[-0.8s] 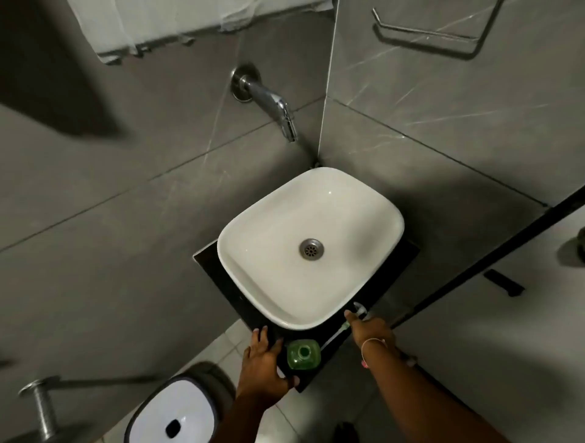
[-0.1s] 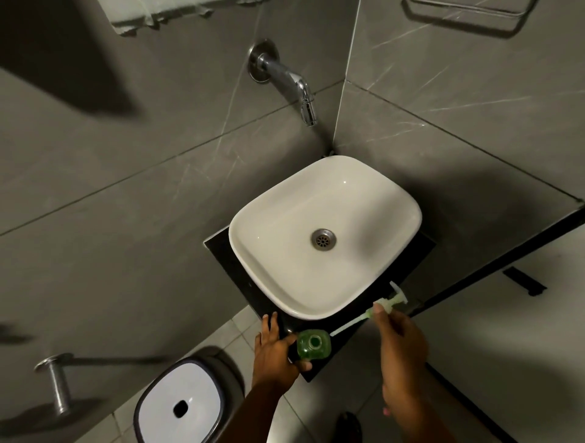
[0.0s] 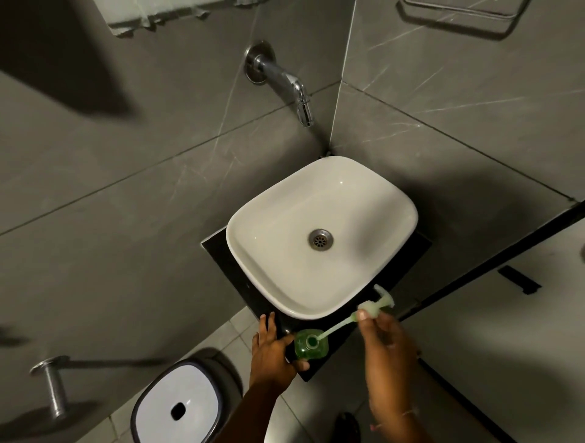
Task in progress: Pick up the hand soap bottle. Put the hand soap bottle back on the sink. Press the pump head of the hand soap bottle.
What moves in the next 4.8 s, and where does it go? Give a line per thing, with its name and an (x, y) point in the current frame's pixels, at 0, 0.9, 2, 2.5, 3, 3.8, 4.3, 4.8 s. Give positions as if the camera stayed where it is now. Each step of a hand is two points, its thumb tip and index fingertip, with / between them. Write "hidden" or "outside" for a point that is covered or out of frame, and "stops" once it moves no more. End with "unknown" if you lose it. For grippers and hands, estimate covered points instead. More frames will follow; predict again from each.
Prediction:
white soap pump head with dip tube: (365, 311) (308, 339) (314, 343) (310, 342) (313, 337) (315, 341) stops
right hand: (359, 313)/(362, 313) (302, 346)/(307, 327) (294, 353)/(312, 333) (301, 351)/(307, 331) (295, 351)/(313, 341) (297, 355)/(311, 342) (303, 353)/(312, 338) (312, 353)/(314, 331)

